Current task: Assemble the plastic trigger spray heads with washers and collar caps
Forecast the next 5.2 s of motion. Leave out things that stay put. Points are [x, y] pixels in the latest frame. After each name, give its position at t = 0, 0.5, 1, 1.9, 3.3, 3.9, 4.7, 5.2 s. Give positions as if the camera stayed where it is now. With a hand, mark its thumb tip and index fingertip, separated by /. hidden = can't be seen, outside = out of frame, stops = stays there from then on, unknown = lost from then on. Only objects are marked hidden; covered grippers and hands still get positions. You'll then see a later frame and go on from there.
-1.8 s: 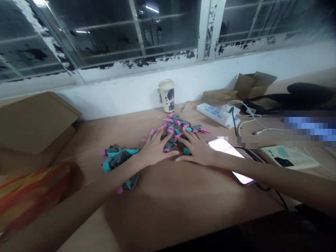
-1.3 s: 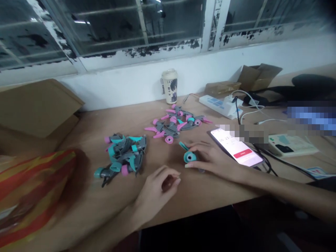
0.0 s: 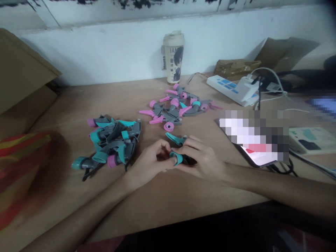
teal and grey trigger spray head: [182, 153] [183, 151] [182, 150] [182, 150] [181, 142] [181, 144] stops
left hand: [177, 160]/[171, 156] [179, 157]/[174, 154] [180, 156]/[178, 152] [178, 155]/[175, 151] [171, 149]/[169, 157] [174, 153]/[176, 150] [175, 156]/[174, 156] [173, 154]/[174, 156]
right hand: [175, 165]/[174, 157] [176, 163]/[179, 158] [176, 160]/[177, 156] [176, 160]/[175, 154] [180, 156]/[179, 142] [178, 156]/[178, 145] [179, 158]/[175, 146] [178, 155]/[178, 151]

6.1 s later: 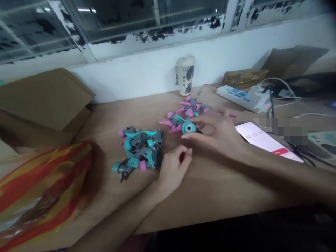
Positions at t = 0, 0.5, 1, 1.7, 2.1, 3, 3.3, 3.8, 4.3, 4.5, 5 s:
teal and grey trigger spray head: [190, 127] [146, 142] [146, 137] hidden hidden hidden hidden hidden hidden hidden hidden
teal and grey trigger spray head: [208, 117] [208, 117] [206, 120] [202, 125] [192, 142] [194, 143] [193, 148] [197, 148] [200, 145] [193, 145] [194, 145]
white ring washer: hidden hidden hidden hidden hidden hidden hidden hidden [182, 144] [190, 147] [191, 152]
left hand: [189, 152]/[190, 159] [194, 161]/[194, 161] [197, 159]/[193, 165] [197, 156]/[194, 150] [192, 154]/[192, 149] [190, 158]/[195, 150] [189, 157]/[191, 148] [189, 156]/[191, 158] [180, 145]/[182, 148] [186, 146]/[188, 155] [188, 150]/[187, 154]
right hand: [184, 139]/[186, 127] [146, 150]/[147, 138] unknown

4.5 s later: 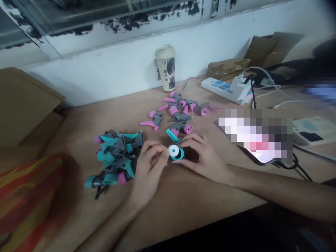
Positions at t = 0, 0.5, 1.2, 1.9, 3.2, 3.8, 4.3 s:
teal and grey trigger spray head: [177, 147] [177, 148] [177, 150] [182, 152] [183, 136] [123, 143] [133, 131]
white ring washer: [173, 150] [176, 155] [175, 157] [178, 160] [183, 136] [125, 142] [136, 130]
left hand: [167, 152]/[169, 161] [170, 156]/[169, 160] [171, 158]/[172, 156] [171, 161]/[173, 159] [176, 163]/[174, 170] [180, 167]/[179, 171] [180, 164]/[177, 171]
right hand: [178, 160]/[178, 150] [176, 162]/[176, 152] [177, 163]/[176, 152] [180, 162]/[176, 154] [177, 149]/[179, 139] [114, 160]/[109, 140] [182, 138]/[179, 124]

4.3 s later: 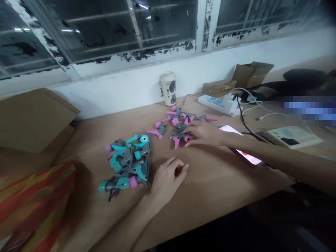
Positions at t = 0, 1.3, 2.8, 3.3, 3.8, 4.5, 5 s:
pink and grey trigger spray head: [182, 138] [199, 142] [199, 149] [195, 156] [196, 159] [195, 160] [193, 157]
white ring washer: hidden hidden [207, 146] [195, 156] hidden hidden hidden
left hand: [186, 166]/[183, 173] [179, 138]/[181, 132] [186, 155]/[185, 145] [190, 159]/[193, 152] [189, 164]/[197, 157] [189, 164]/[197, 158] [186, 162]/[187, 155]
right hand: [186, 144]/[183, 133] [207, 140]/[196, 140] [204, 151]/[198, 144] [196, 157]/[191, 152] [197, 160]/[193, 156] [197, 160]/[196, 157] [194, 159]/[191, 153]

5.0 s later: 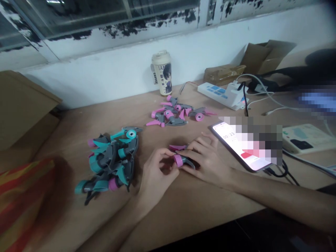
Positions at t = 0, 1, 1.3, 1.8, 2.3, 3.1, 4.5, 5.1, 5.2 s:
pink and grey trigger spray head: [183, 158] [189, 148] [184, 151] [182, 157] [182, 158] [183, 159] [182, 163] [183, 160] [182, 159]
white ring washer: hidden [163, 146] [176, 156] [182, 160] [181, 161] [183, 163] [182, 166] [183, 163] [183, 162]
left hand: [173, 165]/[174, 158] [160, 150]/[161, 155] [172, 157]/[175, 165] [177, 162]/[177, 167] [177, 164]/[174, 169] [177, 166]/[180, 162] [184, 170]/[182, 165] stops
right hand: [182, 163]/[179, 155] [185, 155]/[181, 144] [185, 157]/[183, 148] [182, 163]/[180, 156] [182, 164]/[180, 156] [183, 167]/[182, 159] [184, 168]/[183, 162] [185, 166]/[183, 159] [184, 166]/[183, 158]

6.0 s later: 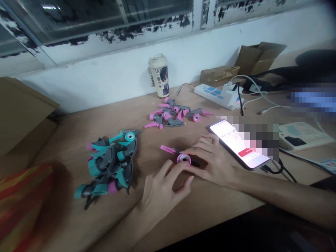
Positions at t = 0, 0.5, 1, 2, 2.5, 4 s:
pink and grey trigger spray head: [183, 157] [182, 159] [183, 149] [124, 149] stops
pink and grey trigger spray head: [173, 122] [173, 122] [173, 122] [173, 122] [173, 118] [179, 159]
white ring washer: [184, 160] [183, 160] [183, 151] [127, 151] stops
left hand: [187, 177]/[187, 165] [184, 172]/[181, 162] [183, 177]/[183, 172] [188, 184]/[184, 188] [184, 178]/[181, 183] [179, 167]/[179, 156]
right hand: [184, 165]/[183, 158] [183, 165]/[183, 158] [183, 156]/[181, 148] [133, 155]/[135, 138] [162, 119]/[172, 119] [178, 172]/[176, 164]

